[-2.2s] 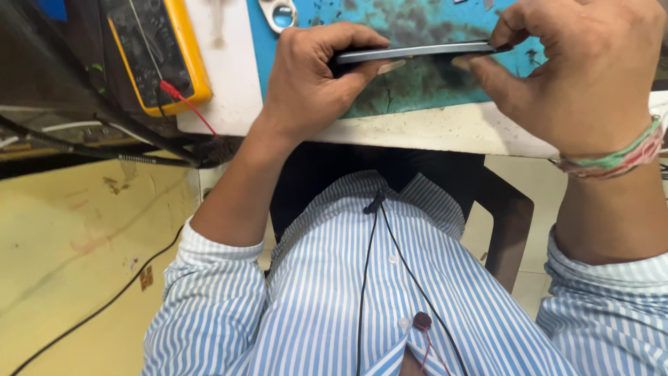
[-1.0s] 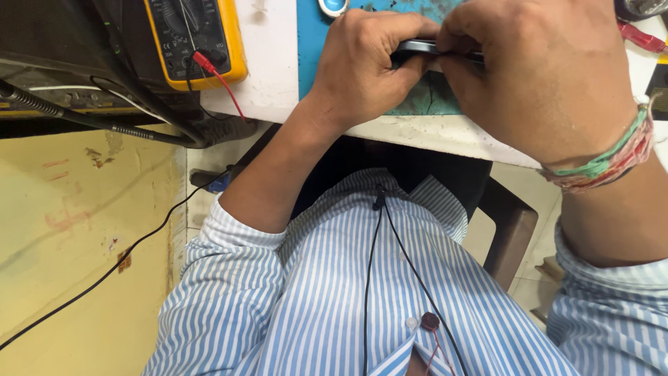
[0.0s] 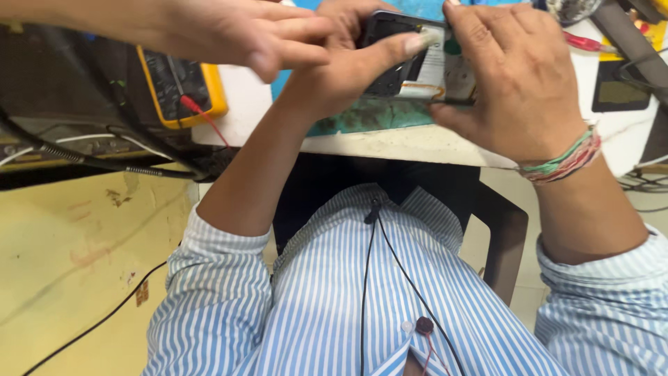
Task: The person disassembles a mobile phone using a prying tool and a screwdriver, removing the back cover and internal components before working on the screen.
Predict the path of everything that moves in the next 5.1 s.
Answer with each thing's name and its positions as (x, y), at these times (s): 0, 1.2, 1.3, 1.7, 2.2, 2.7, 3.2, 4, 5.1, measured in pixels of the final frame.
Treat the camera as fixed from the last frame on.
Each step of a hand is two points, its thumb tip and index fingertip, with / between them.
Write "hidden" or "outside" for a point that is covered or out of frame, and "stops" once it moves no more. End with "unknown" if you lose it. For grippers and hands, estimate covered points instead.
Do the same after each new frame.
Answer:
opened smartphone body with white battery: (423, 61) (413, 76) (411, 77) (418, 76) (420, 54) (422, 66) (428, 96) (426, 102) (430, 109)
dark phone mid-frame: (417, 57) (419, 67) (422, 67) (420, 51) (405, 30) (409, 44) (441, 64) (433, 58) (439, 68)
black motherboard cover: (388, 47) (384, 66) (384, 67) hidden hidden hidden hidden hidden hidden
left hand: (415, 43)/(418, 35) (416, 133)/(397, 33) (416, 135)/(397, 33) (443, 126)/(399, 16) (451, 116)/outside (451, 125)/(398, 15) (459, 143)/(409, 43) (454, 146)/(411, 58) (451, 142)/(414, 70)
right hand: (437, 107)/(450, 2) (439, 127)/(455, 43) (437, 129)/(452, 44) (452, 105)/(468, 55) (449, 92)/(457, 68) (445, 114)/(453, 93) (439, 137)/(474, 139) (439, 160)/(444, 107) (433, 139)/(452, 120)

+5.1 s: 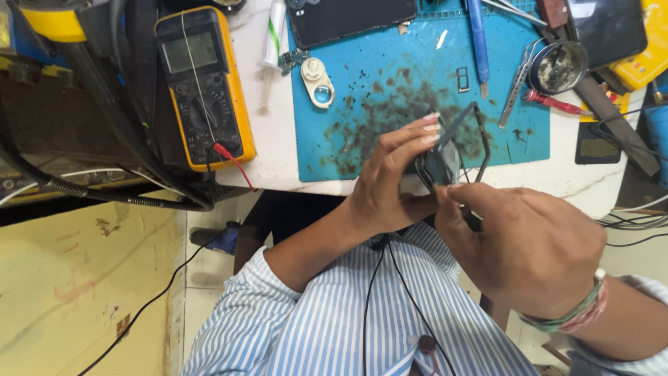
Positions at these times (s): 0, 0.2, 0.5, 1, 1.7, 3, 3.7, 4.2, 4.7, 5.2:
opened smartphone body with white battery: (440, 167) (437, 152) (430, 146) (436, 126) (442, 120) (427, 127) (424, 129) (424, 129) (417, 131) (429, 135)
dark phone mid-frame: (461, 151) (437, 149) (443, 135) (438, 126) (433, 179) (425, 186) stops
black motherboard cover: hidden (419, 151) (403, 144) (406, 121) (401, 118) (401, 119) (368, 119) (362, 122) (363, 121) (366, 143)
left hand: (456, 193)/(430, 137) (449, 192)/(419, 114) (432, 186)/(413, 105) (404, 175)/(387, 82) (394, 210)/(394, 155) (396, 127)/(409, 82) (364, 126)/(380, 113) (361, 122)/(377, 114) (360, 124)/(376, 117) (350, 127)/(357, 124)
right hand: (449, 200)/(468, 189) (462, 195)/(490, 161) (441, 194)/(466, 95) (456, 166)/(466, 85) (440, 208)/(463, 164) (419, 115)/(428, 98) (421, 140)/(422, 123) (414, 157)/(416, 145) (418, 153)/(417, 148) (437, 142)/(443, 127)

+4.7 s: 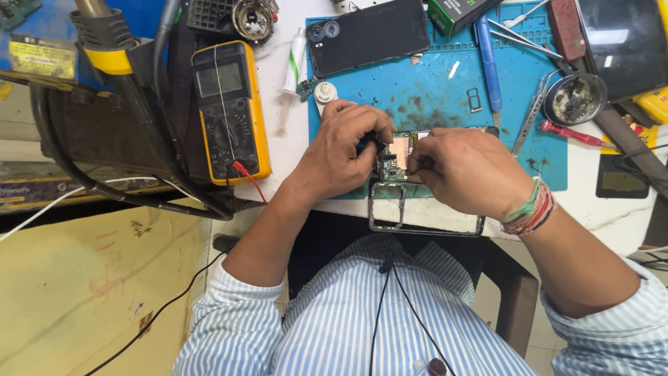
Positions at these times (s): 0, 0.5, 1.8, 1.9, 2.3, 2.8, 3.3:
opened smartphone body with white battery: (420, 155) (431, 158) (437, 156) (433, 158) (422, 165) stops
dark phone mid-frame: (426, 210) (426, 210) (501, 69) (486, 67) stops
black motherboard cover: (368, 144) (370, 164) (326, 115) stops
left hand: (366, 147)/(379, 141) (357, 149)/(363, 147) (405, 191)/(398, 127) (405, 190)/(398, 128) (401, 193)/(399, 133) stops
right hand: (421, 175)/(420, 170) (439, 165)/(444, 151) (478, 136)/(486, 122) (450, 154)/(456, 140) (418, 167)/(415, 155) (415, 165)/(416, 154) (440, 160)/(440, 142)

